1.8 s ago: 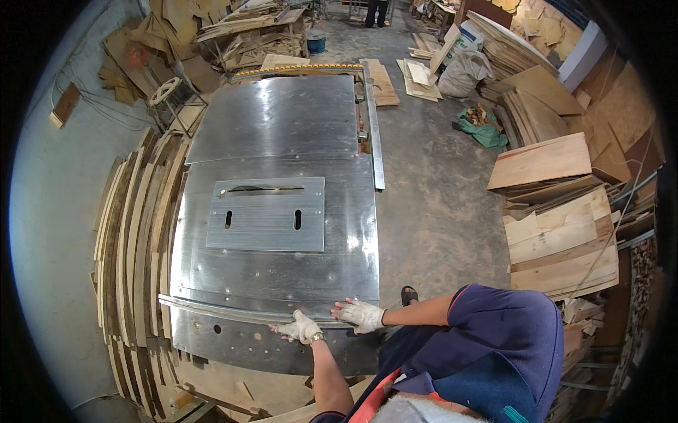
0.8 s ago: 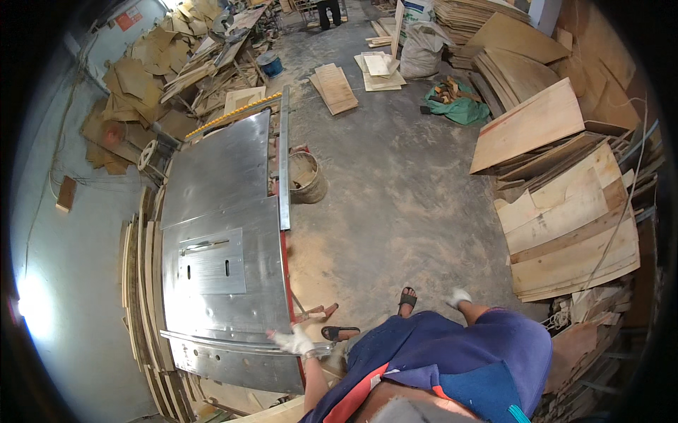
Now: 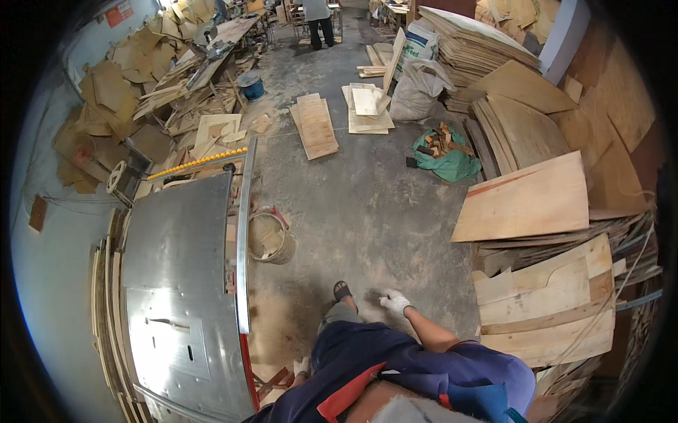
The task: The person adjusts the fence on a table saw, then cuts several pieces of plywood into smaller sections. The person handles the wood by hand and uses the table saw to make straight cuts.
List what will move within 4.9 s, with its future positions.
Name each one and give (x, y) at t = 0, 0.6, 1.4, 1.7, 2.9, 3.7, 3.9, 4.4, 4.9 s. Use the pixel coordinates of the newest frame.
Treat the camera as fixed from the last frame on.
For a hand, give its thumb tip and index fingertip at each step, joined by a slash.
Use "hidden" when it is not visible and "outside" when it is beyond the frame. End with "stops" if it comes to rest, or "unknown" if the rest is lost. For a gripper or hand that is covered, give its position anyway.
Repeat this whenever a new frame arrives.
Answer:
left hand: (305, 352)/(295, 354) (288, 212)/(283, 215) (279, 161)/(277, 170) (258, 102)/(258, 108) (257, 61)/(255, 67) (261, 36)/(262, 40) (261, 37)/(260, 42) (263, 17)/(263, 20) (282, 8)/(283, 12)
right hand: (380, 301)/(382, 293) (406, 252)/(410, 256) (340, 99)/(344, 101) (334, 101)/(338, 106) (303, 47)/(306, 49) (293, 18)/(295, 19) (286, 13)/(288, 14) (287, 9)/(288, 11) (297, 11)/(295, 12)

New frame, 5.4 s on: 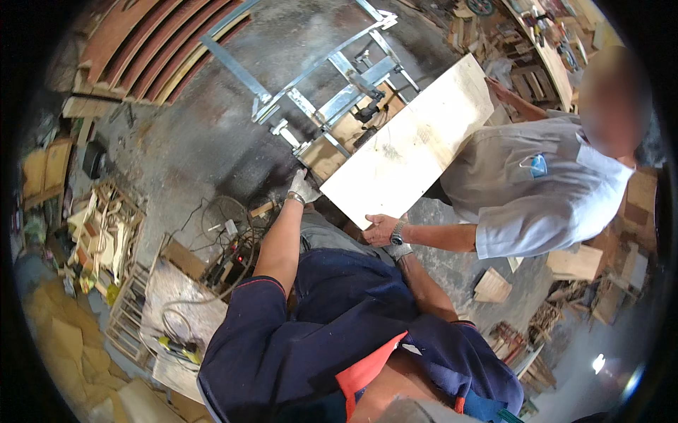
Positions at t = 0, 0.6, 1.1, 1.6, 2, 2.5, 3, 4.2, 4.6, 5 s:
steel tube frame: (350, 111) (356, 114) (351, 117) (354, 119) (353, 117) (347, 121) (354, 120) (392, 108) (419, 107) (444, 92)
pale rectangular plywood panel: (413, 143) (418, 133) (418, 133) (418, 136) (420, 135) (419, 138) (420, 136) (486, 96) (521, 83) (536, 72)
left hand: (303, 166)/(314, 172) (317, 172)/(316, 177) (316, 176)/(313, 180) (313, 176)/(312, 181) (314, 175)/(317, 176) (313, 172)/(322, 176) (315, 176)/(321, 176) (389, 116)/(397, 112) (433, 71)/(444, 74) (465, 54)/(475, 58)
right hand: (398, 208)/(370, 216) (399, 208)/(384, 219) (401, 208)/(385, 217) (399, 212)/(382, 218) (398, 211)/(382, 216) (398, 209)/(383, 217) (399, 210)/(384, 217) (508, 130)/(495, 131) (537, 100)/(529, 102) (543, 80)/(536, 79)

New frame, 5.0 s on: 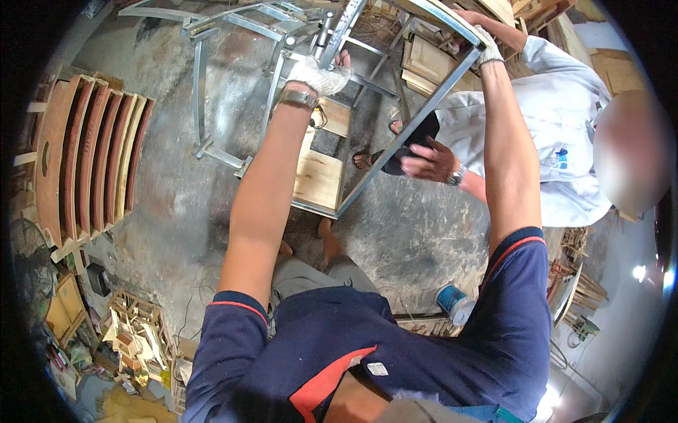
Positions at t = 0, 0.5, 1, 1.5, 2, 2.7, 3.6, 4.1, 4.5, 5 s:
steel tube frame: (350, 90) (331, 95) (338, 94) (335, 88) (315, 111) (321, 136) (363, 142) (370, 152) (358, 158) (475, 164)
pale rectangular plywood panel: (445, 13) (475, 4) outside outside (519, 204) stops
left hand: (320, 59)/(335, 55) (306, 188)/(290, 199) (300, 197)/(300, 195) (278, 196)/(280, 197) (248, 216)/(248, 218) (240, 237)/(236, 240) (298, 177)/(288, 179) (288, 173)/(280, 173) (288, 175)/(276, 176) (258, 172)/(271, 179)
right hand: (457, 20)/(447, 23) (468, 12)/(454, 17) (466, 19)/(455, 20) (452, 25)/(441, 27) (484, 67)/(468, 67) (489, 107)/(479, 106) (475, 177)/(471, 181) (464, 204)/(459, 207) (461, 205)/(455, 203) (374, 277)/(375, 269)

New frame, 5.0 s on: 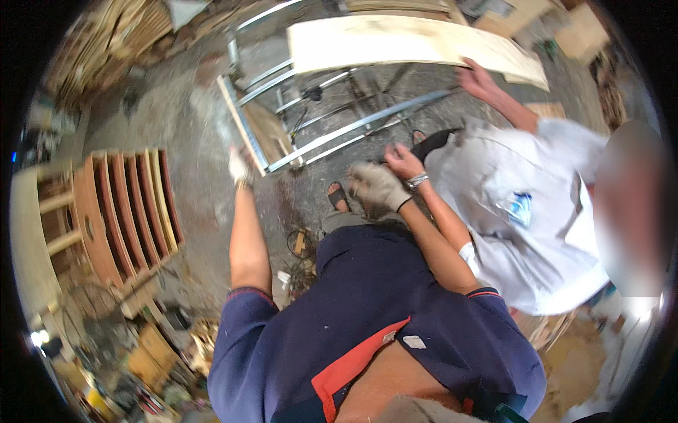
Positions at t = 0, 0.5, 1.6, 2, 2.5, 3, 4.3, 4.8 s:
left hand: (234, 144)/(249, 146) (332, 234)/(331, 244) (495, 124)/(491, 129) (547, 116)/(543, 116) (565, 144)/(558, 144) (590, 107)/(585, 107) unknown
right hand: (357, 179)/(356, 171) (441, 239)/(442, 235) (519, 231)/(513, 235) (549, 204)/(545, 206) (586, 167)/(582, 168) (596, 147)/(593, 149) (615, 117)/(613, 118) (614, 117)/(612, 118)

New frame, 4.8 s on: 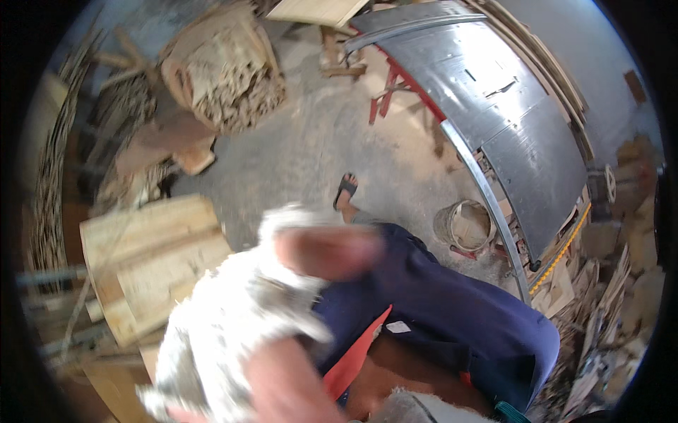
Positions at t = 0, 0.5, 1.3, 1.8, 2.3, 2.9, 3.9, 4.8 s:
long metal saw fence: (415, 25) (415, 25) (428, 20) (429, 27) (429, 26) (430, 25) (431, 25) (424, 27)
left hand: outside/(307, 407) (299, 9)/(310, 17) outside (448, 18)/(449, 10) stops
right hand: (416, 250)/(418, 251) (381, 79)/(381, 85) (380, 17)/(404, 24) (385, 22)/(407, 25) stops

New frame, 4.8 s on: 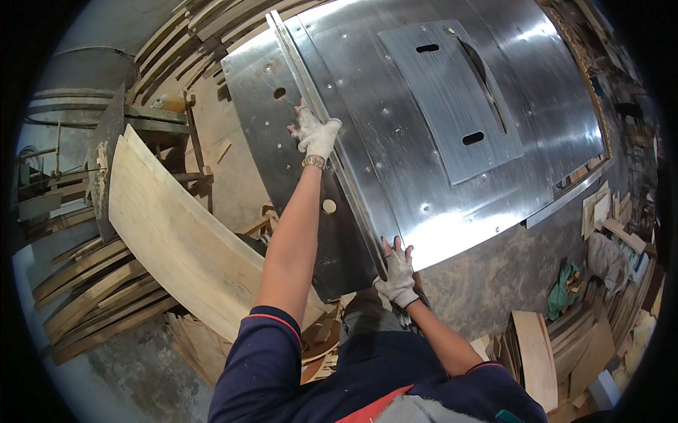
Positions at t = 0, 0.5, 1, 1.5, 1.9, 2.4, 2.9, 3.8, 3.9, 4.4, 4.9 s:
long metal saw fence: (338, 161) (344, 169) (344, 167) (345, 167) (346, 169) (342, 164) (336, 147) (333, 140) (334, 145) (346, 166) (345, 178)
left hand: (336, 120)/(300, 98) (344, 139)/(310, 121) (345, 140)/(314, 123) (345, 141)/(313, 124) (345, 141)/(314, 124) (352, 139)/(311, 119) (348, 144)/(313, 122) (348, 146)/(313, 120) (349, 147)/(312, 123) (344, 141)/(314, 120) (346, 145)/(316, 127)
right hand: (377, 274)/(386, 237) (381, 271)/(388, 242) (383, 273)/(390, 245) stops

